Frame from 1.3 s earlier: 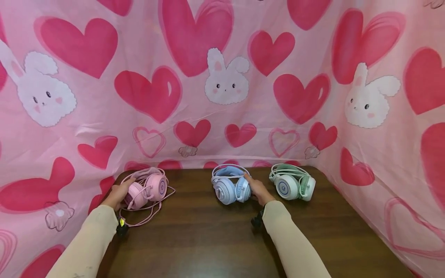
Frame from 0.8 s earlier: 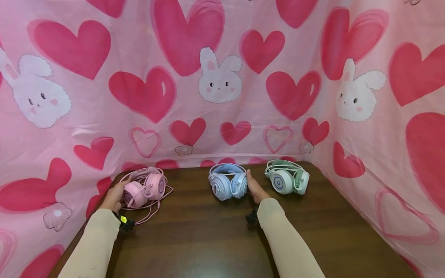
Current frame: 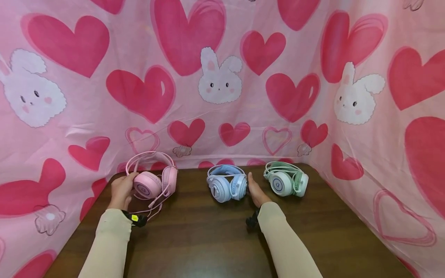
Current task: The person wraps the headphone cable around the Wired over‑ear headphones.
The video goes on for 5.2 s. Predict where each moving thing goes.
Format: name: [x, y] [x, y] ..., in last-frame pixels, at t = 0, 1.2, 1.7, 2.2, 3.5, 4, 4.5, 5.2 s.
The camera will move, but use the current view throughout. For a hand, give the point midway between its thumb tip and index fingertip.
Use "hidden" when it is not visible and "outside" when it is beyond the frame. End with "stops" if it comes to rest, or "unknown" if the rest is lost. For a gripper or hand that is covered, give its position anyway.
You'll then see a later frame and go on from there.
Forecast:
pink wired over-ear headphones: [153, 178] [176, 161] [184, 158] [191, 157] [210, 180] [209, 181] [205, 183] [207, 185]
left hand: [135, 176] [153, 155] [159, 151] [165, 148] [182, 162] [179, 171] [170, 167] [172, 169]
right hand: [247, 176] [254, 163] [221, 156] [216, 156] [233, 160] [227, 165] stops

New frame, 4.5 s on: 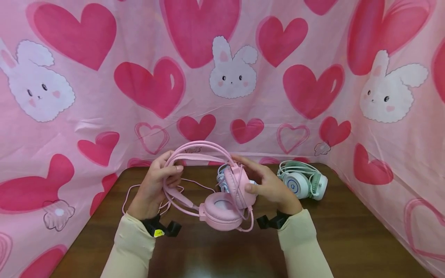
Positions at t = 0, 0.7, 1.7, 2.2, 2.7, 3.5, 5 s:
pink wired over-ear headphones: [214, 186] [216, 189] [240, 190] [236, 196] [232, 208] [234, 210] [246, 205]
left hand: [178, 168] [180, 171] [205, 197] [198, 192] [193, 214] [191, 210] [196, 213]
right hand: [238, 171] [238, 169] [253, 169] [249, 171] [241, 180] [240, 181] [268, 188]

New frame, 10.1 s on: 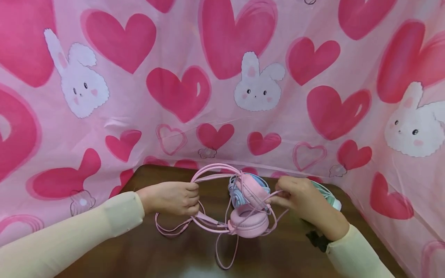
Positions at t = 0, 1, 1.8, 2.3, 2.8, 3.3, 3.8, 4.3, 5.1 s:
pink wired over-ear headphones: [235, 202] [243, 221] [256, 231] [261, 225] [259, 219] [247, 178] [236, 160] [222, 153] [214, 173]
left hand: [193, 206] [198, 223] [207, 238] [211, 233] [210, 228] [206, 194] [200, 176] [190, 168] [181, 185]
right hand: [275, 203] [264, 195] [261, 188] [257, 185] unknown

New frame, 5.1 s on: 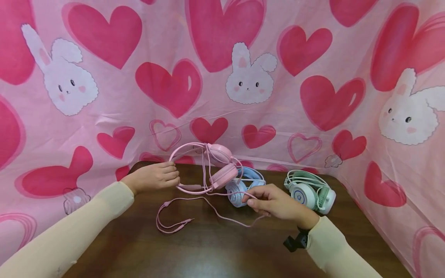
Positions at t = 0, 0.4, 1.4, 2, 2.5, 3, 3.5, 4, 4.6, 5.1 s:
pink wired over-ear headphones: [207, 168] [215, 185] [223, 207] [232, 225] [235, 229] [236, 231] [229, 222] [214, 190] [214, 194] [226, 207]
left hand: [173, 180] [177, 195] [180, 218] [185, 233] [184, 238] [183, 241] [174, 232] [164, 209] [163, 214] [169, 224]
right hand: [246, 206] [252, 196] [254, 186] [245, 189] [249, 187] [244, 187] [253, 187] [259, 204] [271, 190] unknown

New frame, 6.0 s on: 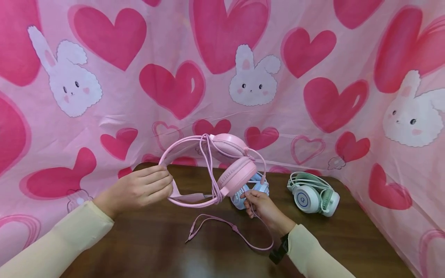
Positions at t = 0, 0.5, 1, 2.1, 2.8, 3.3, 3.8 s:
pink wired over-ear headphones: [211, 168] [227, 157] [247, 163] [227, 163] [217, 170] [222, 182] [226, 197]
left hand: [166, 190] [188, 174] [204, 176] [194, 175] [185, 182] [187, 193] [190, 206]
right hand: [243, 198] [229, 207] [229, 210] [233, 236] [260, 207] [260, 176] [260, 165]

